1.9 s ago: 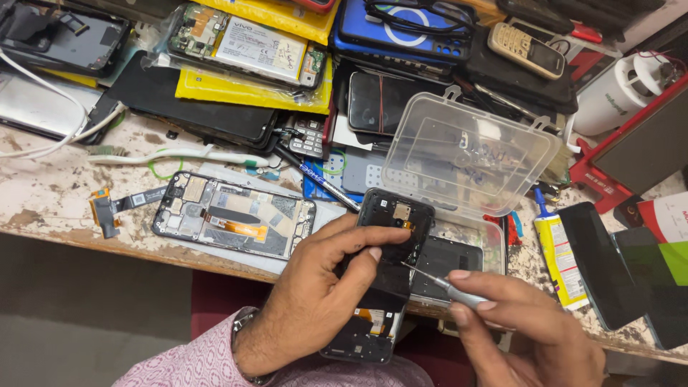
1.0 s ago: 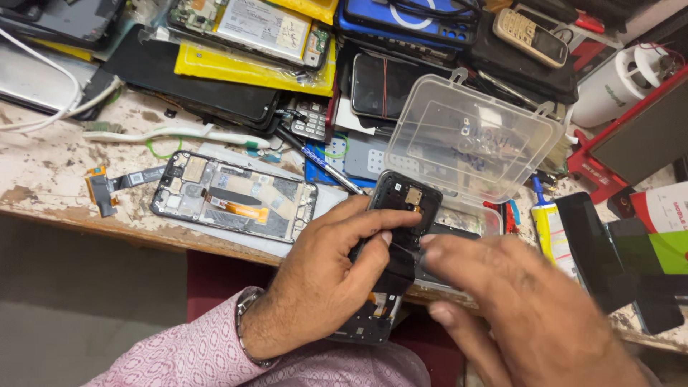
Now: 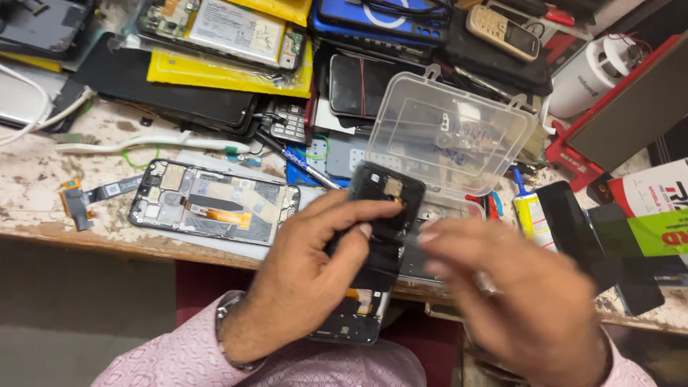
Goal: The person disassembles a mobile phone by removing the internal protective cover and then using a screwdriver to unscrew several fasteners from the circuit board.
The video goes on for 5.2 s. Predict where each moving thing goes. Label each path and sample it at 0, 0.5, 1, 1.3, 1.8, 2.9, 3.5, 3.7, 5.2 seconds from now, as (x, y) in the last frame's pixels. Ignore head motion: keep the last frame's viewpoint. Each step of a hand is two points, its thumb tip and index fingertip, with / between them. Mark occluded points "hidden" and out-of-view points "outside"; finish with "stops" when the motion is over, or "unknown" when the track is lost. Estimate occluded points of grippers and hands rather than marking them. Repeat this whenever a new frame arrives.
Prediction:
opened black smartphone: (370, 255) (346, 249) (361, 268) (365, 271) (366, 273) (367, 280) (363, 278) (362, 278) (369, 276)
silver precision screwdriver: (426, 245) (455, 254) (460, 268) (452, 275) (463, 268) (441, 236) (445, 223) (434, 221) (435, 214)
left hand: (358, 230)/(388, 206) (350, 220)/(365, 201) (382, 248)/(387, 234) (386, 250)/(390, 242) (383, 252)/(394, 233) (377, 269)/(401, 243) stops
right hand: (445, 260)/(444, 235) (442, 263)/(448, 247) (458, 279)/(488, 270) (445, 281)/(474, 276) (458, 271)/(491, 267) (431, 253)/(444, 241) (448, 248)/(459, 201) (448, 254)/(458, 212) (424, 231)/(435, 200)

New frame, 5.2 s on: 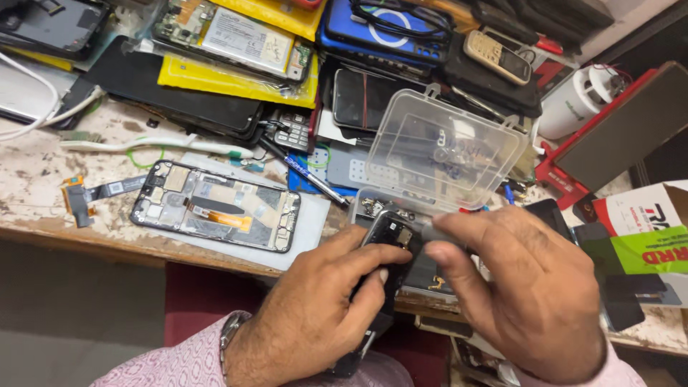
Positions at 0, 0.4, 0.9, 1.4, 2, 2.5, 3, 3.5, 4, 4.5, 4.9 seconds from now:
opened black smartphone: (372, 292) (373, 296) (335, 268) (349, 275) (372, 290) (373, 291) (370, 292) (369, 290) (371, 293) (369, 287) (364, 284)
silver precision screwdriver: (439, 234) (441, 237) (465, 259) (462, 255) (476, 279) (474, 282) (468, 289) (504, 281) (488, 274) (474, 261) (471, 248)
left hand: (381, 284)/(403, 258) (381, 284)/(403, 260) (336, 243)/(350, 220) (363, 254)/(375, 235) (393, 270)/(400, 258) (390, 267)/(393, 262) (386, 263)/(389, 261) (377, 261)/(400, 239) (377, 268)/(406, 243) (372, 265)/(398, 239) (370, 260)/(395, 236)
right hand: (428, 250)/(439, 221) (424, 253)/(438, 223) (452, 263)/(464, 246) (450, 262)/(462, 245) (468, 281)/(497, 269) (465, 285)/(497, 272) (458, 291)/(493, 273) (490, 281)/(535, 271) (473, 279)/(503, 264) (471, 282)/(477, 242) (476, 275)/(487, 232)

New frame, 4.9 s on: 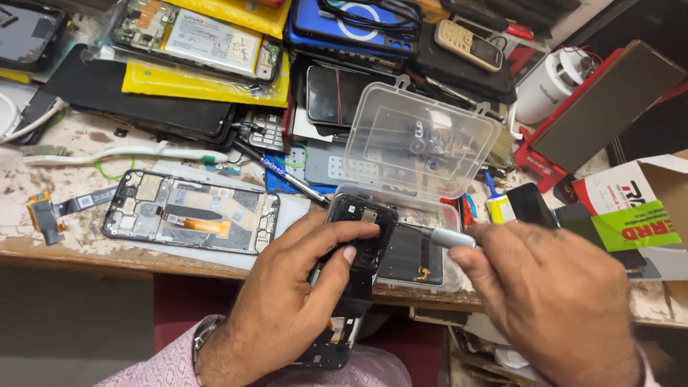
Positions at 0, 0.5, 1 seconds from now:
right hand: (456, 265)/(464, 221) (451, 259)/(475, 232) (445, 256)/(449, 228)

